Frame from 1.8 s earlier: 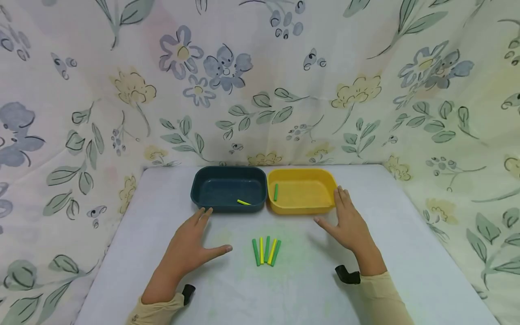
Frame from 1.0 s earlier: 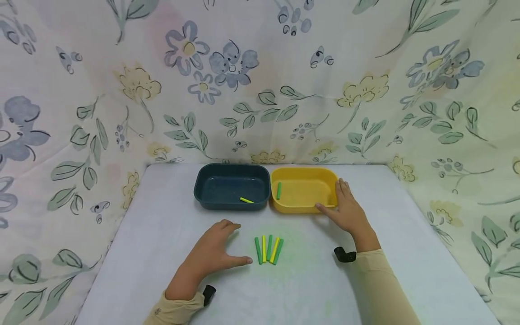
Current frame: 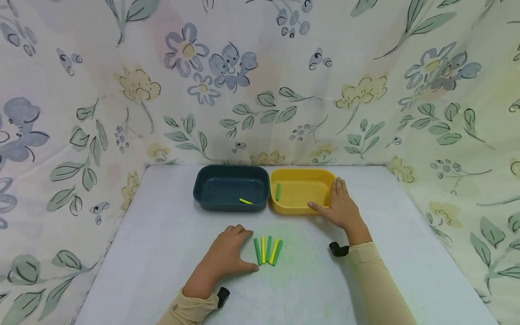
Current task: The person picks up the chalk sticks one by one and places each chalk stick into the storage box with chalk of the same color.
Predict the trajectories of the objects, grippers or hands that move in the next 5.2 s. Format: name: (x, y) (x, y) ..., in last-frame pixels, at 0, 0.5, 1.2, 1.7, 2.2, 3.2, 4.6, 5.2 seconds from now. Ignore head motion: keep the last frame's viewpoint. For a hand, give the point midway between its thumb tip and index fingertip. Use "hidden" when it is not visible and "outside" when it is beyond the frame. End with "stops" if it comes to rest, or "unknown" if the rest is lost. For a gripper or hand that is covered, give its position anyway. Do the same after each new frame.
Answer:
green chalk stick: (258, 251) (258, 251) (257, 249) (263, 243) (268, 240) (279, 222) (285, 201) (285, 195)
left hand: (255, 251) (256, 254) (256, 252) (262, 244) (267, 242) (277, 224) (286, 204) (285, 204)

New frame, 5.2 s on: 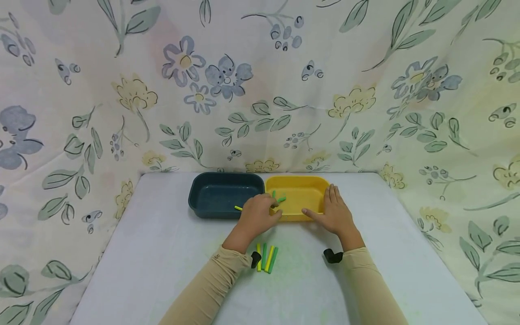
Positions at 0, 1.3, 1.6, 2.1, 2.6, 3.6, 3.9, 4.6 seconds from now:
left hand: (280, 210) (273, 224) (272, 229) (274, 242) (275, 256) (274, 262) (274, 262) (275, 257)

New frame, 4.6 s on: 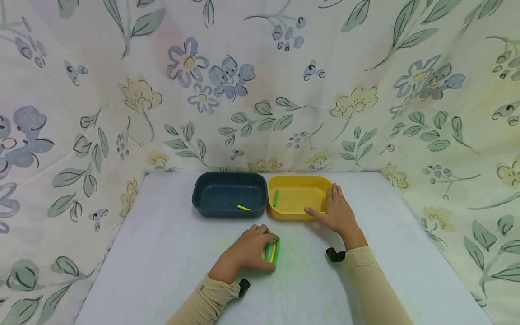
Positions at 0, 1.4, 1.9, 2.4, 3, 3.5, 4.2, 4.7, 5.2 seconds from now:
green chalk stick: (276, 253) (278, 232) (281, 229) (282, 226) (283, 220) (284, 214) (284, 202) (298, 207) (298, 207)
left hand: (278, 255) (280, 234) (282, 230) (282, 227) (285, 222) (285, 216) (284, 203) (287, 213) (286, 217)

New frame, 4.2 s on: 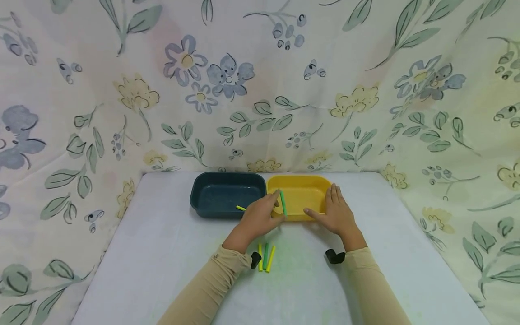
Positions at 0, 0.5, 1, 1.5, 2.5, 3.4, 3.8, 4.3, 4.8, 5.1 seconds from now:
green chalk stick: (284, 203) (297, 208) stops
green chalk stick: (266, 255) (266, 255) (266, 255) (266, 255) (266, 255) (266, 255) (267, 255) (267, 252) (270, 247) (272, 241)
left hand: (283, 204) (286, 214) (285, 218) (281, 221) (269, 247) (267, 259) (268, 259) (270, 256) (273, 251) (275, 244)

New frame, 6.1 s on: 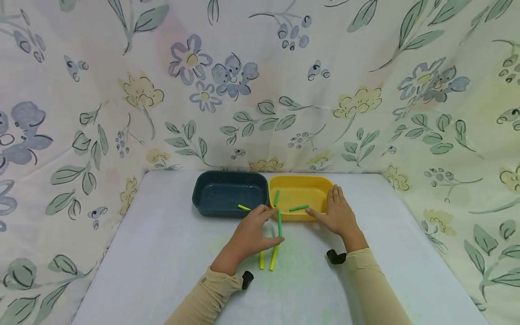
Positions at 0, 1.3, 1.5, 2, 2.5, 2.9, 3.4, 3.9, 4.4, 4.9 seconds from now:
green chalk stick: (279, 224) (282, 212) (282, 212) (283, 205) (293, 212) stops
left hand: (282, 226) (283, 214) (284, 213) (285, 207) (284, 213) (276, 215) (267, 211) (256, 207) (244, 203) (234, 200)

